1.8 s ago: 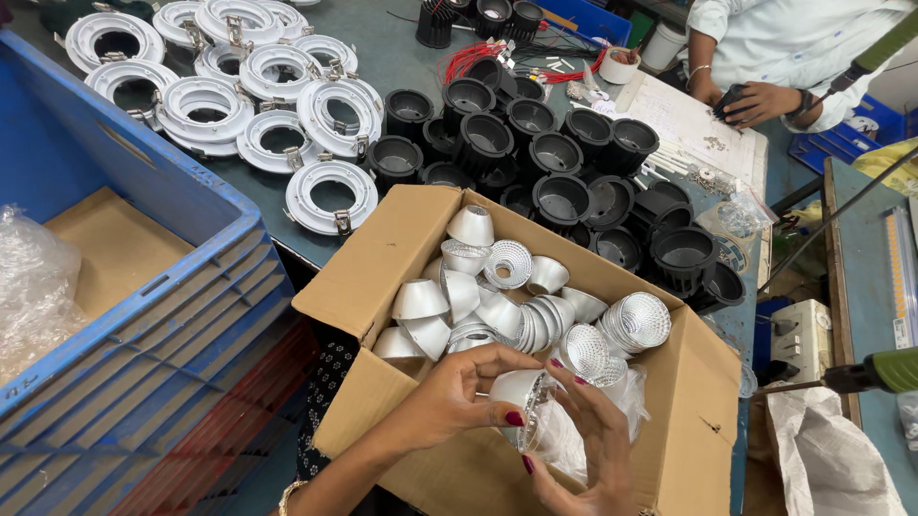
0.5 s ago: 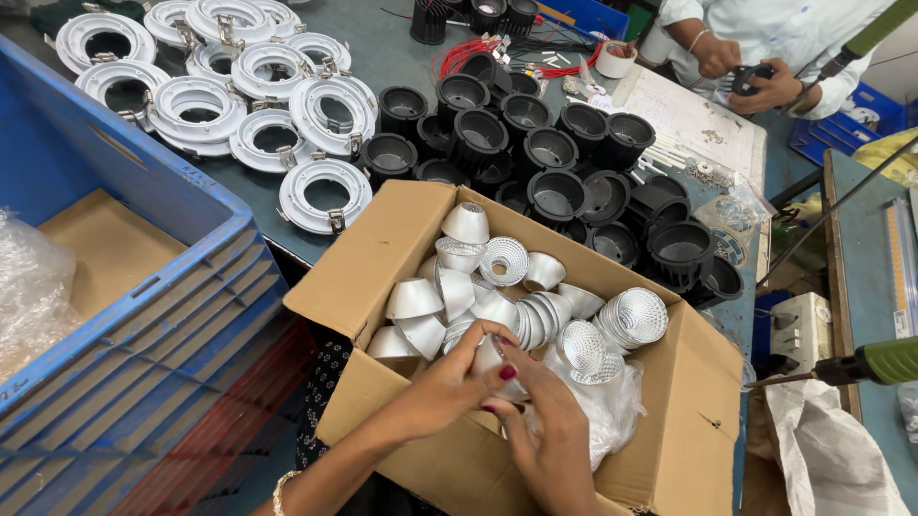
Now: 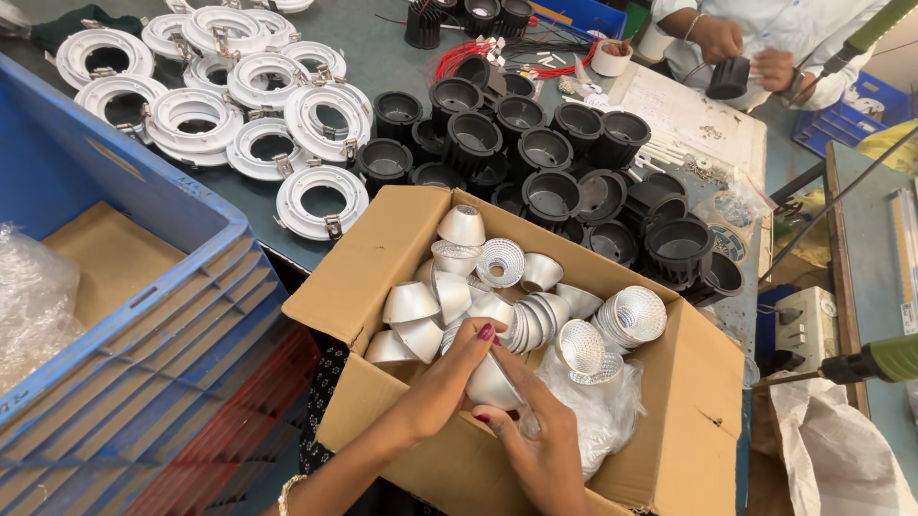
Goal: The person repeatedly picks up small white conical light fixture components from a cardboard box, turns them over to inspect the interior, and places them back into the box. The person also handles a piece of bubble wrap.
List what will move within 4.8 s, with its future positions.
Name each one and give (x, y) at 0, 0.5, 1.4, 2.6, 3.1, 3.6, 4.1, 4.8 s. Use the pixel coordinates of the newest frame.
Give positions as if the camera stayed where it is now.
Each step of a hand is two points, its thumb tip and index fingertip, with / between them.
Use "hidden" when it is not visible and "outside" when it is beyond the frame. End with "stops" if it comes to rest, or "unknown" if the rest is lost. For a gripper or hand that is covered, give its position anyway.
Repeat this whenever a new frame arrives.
silver conical reflector cup: (495, 378) (487, 369) (431, 264) stops
silver conical reflector cup: hidden hidden (469, 363) (501, 360) (519, 390) stops
left hand: (481, 330)/(506, 332) (504, 365)/(492, 332) (468, 283)/(465, 233) (492, 353)/(501, 350) (486, 376)/(520, 366) (500, 397)/(500, 368) (513, 416)/(508, 353) (519, 406)/(539, 354)
right hand: (476, 415)/(501, 352) (482, 407)/(500, 363) (541, 410)/(545, 379) (613, 400)/(618, 393) (515, 441)/(541, 406) (519, 439)/(555, 367) (528, 451)/(552, 377) (533, 446)/(542, 371)

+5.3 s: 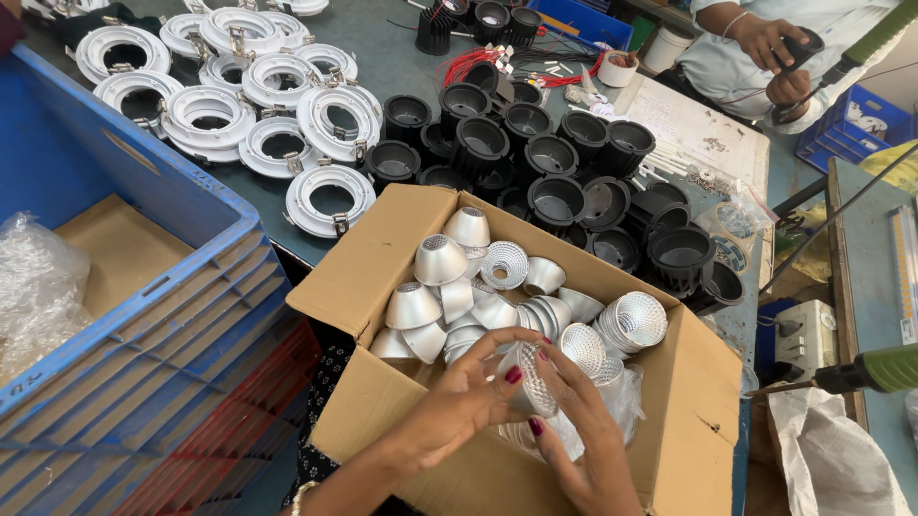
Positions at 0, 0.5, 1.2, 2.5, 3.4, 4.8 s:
silver conical reflector cup: (526, 378) (538, 386) (539, 279) (508, 271) stops
silver conical reflector cup: hidden hidden (474, 368) (495, 396) (538, 386) (464, 326)
clear plastic wrap with lenses: (600, 413) (600, 413) (600, 413) (570, 419) (582, 423) (571, 412)
left hand: (514, 375)/(535, 341) (538, 380)/(542, 358) (539, 305)/(538, 258) (466, 423)/(520, 381) (537, 401)/(546, 361) (448, 334)/(461, 295)
right hand: (535, 428)/(539, 362) (535, 423)/(552, 371) (577, 400)/(585, 369) (557, 453)/(571, 375) (536, 443)/(565, 352) (564, 445)/(554, 400)

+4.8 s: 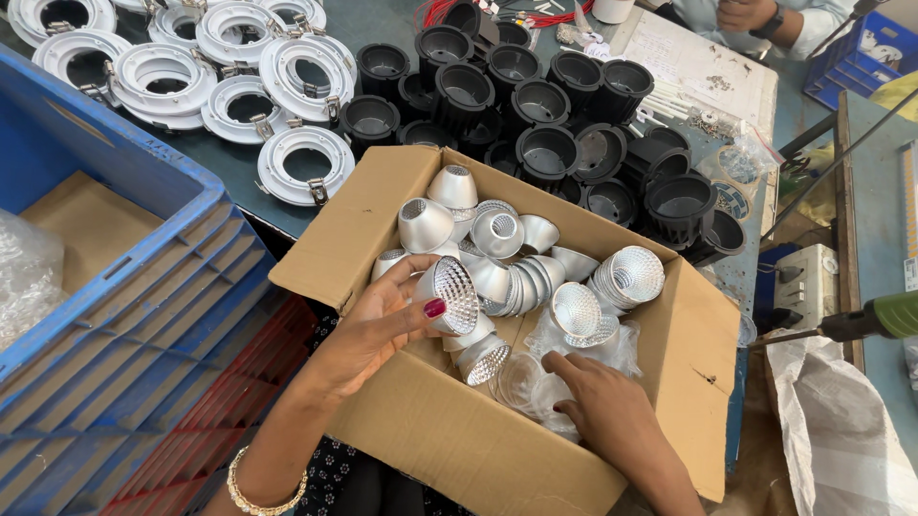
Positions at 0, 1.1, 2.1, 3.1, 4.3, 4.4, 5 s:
silver conical reflector cup: (446, 297) (441, 295) (435, 297) (448, 304) (490, 369) (493, 370) (491, 358)
clear plastic wrap with lenses: (567, 376) (557, 371) (541, 375) (592, 394) stops
left hand: (430, 306)/(445, 263) (430, 303)/(443, 264) (428, 307)/(442, 267) (446, 318)/(456, 273) (485, 407)/(512, 327) (488, 410)/(514, 330) (494, 386)/(518, 316)
right hand: (560, 408)/(549, 364) (555, 401)/(557, 359) (554, 398)/(567, 374) (575, 395)/(591, 396) (506, 416)/(533, 330) (505, 415)/(534, 329) (511, 402)/(521, 328)

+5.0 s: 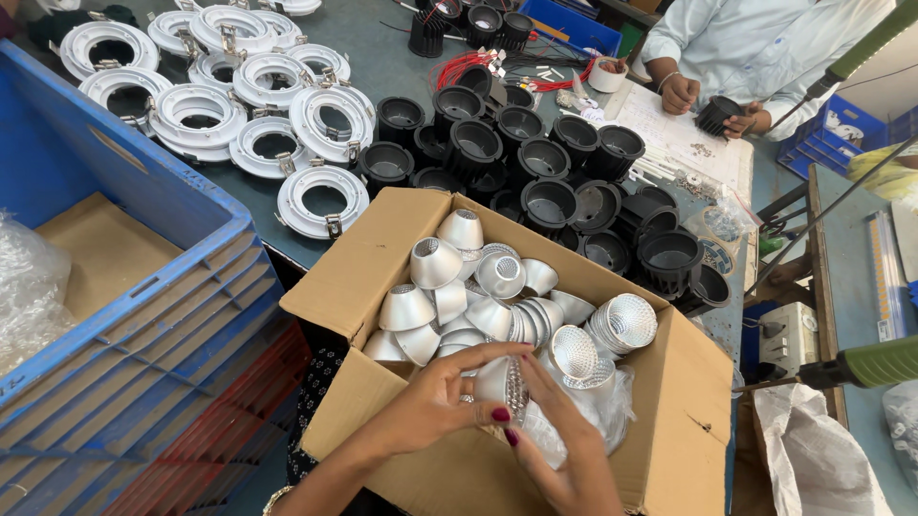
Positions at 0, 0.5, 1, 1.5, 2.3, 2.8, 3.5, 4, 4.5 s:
silver conical reflector cup: (501, 390) (508, 380) (505, 391) (499, 270) (505, 246) stops
silver conical reflector cup: hidden hidden hidden (478, 396) (480, 395) (546, 375) (535, 399) stops
left hand: (503, 417)/(525, 352) (507, 372)/(511, 353) (481, 339)/(515, 372) (510, 289)/(496, 256) (488, 383)/(494, 371) (520, 368)/(506, 347) (532, 423)/(555, 375) (523, 420)/(548, 363) (522, 405)/(543, 367)
right hand: (514, 437)/(526, 364) (491, 414)/(516, 362) (493, 425)/(508, 361) (546, 401)/(552, 362) (542, 440)/(544, 429) (593, 408)/(576, 404) (568, 404)/(564, 384) (613, 414)/(624, 404) (538, 441)/(555, 416)

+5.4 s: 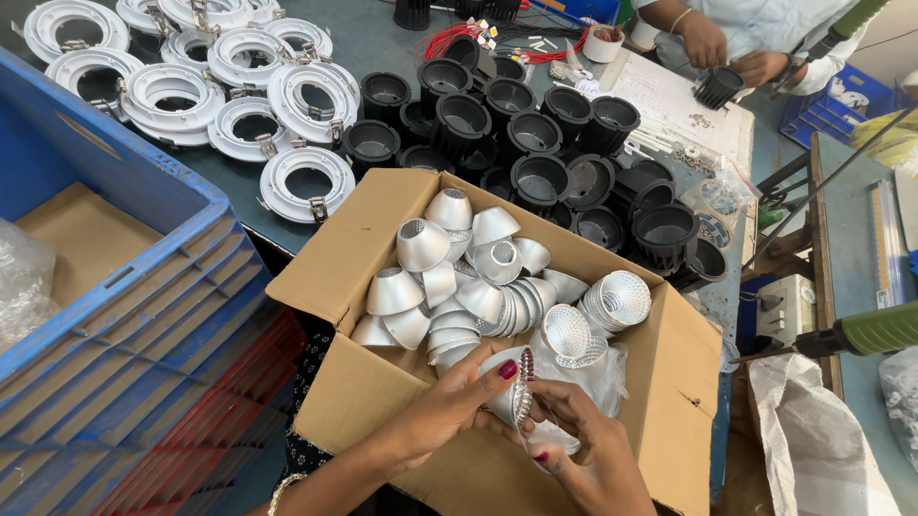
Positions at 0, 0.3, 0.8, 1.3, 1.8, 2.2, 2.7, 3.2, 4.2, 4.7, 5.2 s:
silver conical reflector cup: (509, 386) (507, 386) (508, 395) (511, 400) (516, 390) (512, 369) (500, 364) (511, 371) (451, 211) (431, 210) (431, 210)
silver conical reflector cup: hidden hidden hidden hidden hidden hidden hidden hidden (476, 386) (479, 385) (467, 323)
left hand: (505, 370)/(530, 357) (505, 368)/(530, 352) (505, 363)/(532, 357) (505, 365)/(539, 382) (527, 403)/(522, 339) (495, 343)/(519, 331) (489, 336)/(488, 323) (511, 354)/(518, 344) (467, 209)/(475, 197) (480, 369)/(486, 359) (459, 301)/(459, 291)
right hand: (537, 450)/(536, 387) (526, 463)/(532, 386) (517, 446)/(549, 356) (506, 453)/(536, 356) (513, 435)/(534, 349) (494, 402)/(515, 335) (492, 406)/(517, 349) (496, 412)/(524, 359) (543, 374)/(548, 360) (521, 402)/(534, 364) (501, 413)/(500, 366)

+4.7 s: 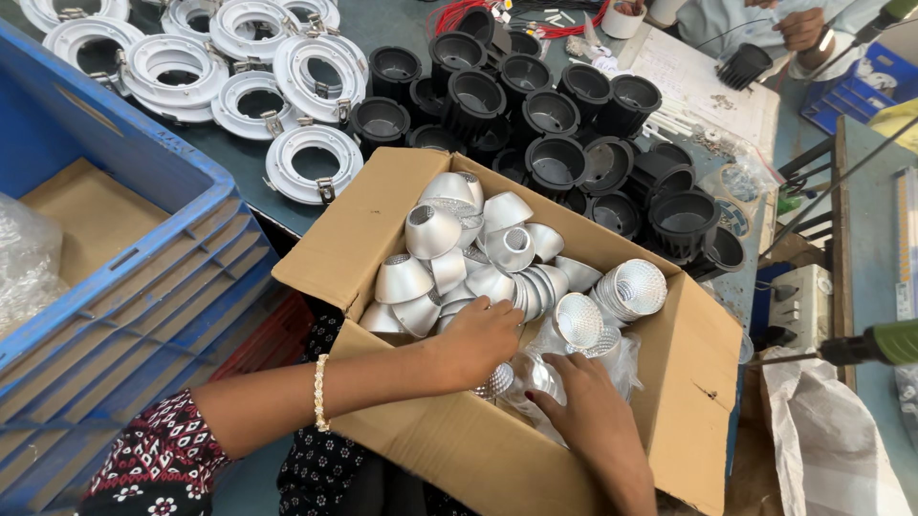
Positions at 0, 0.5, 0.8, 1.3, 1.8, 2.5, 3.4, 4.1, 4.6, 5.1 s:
silver conical reflector cup: (491, 376) (480, 313) (484, 310) (485, 301) (532, 339) (542, 363) (541, 363) (524, 351) (516, 343) (519, 361)
left hand: (491, 358)/(497, 348) (472, 290)/(472, 280) (456, 271)/(493, 277) (452, 274)/(492, 276) (503, 309)/(537, 304) (524, 327)/(552, 335) (531, 332)/(557, 339) (509, 313)/(546, 301) (508, 319)/(519, 318) (514, 309)/(541, 369)
right hand: (533, 394)/(546, 355) (512, 403)/(511, 356) (516, 390)/(508, 351) (525, 392)/(521, 362) (532, 383)/(550, 373) (537, 410)/(563, 341) (539, 409)/(558, 333) (521, 388)/(529, 323) (509, 365)/(527, 322) (539, 382)/(541, 343)

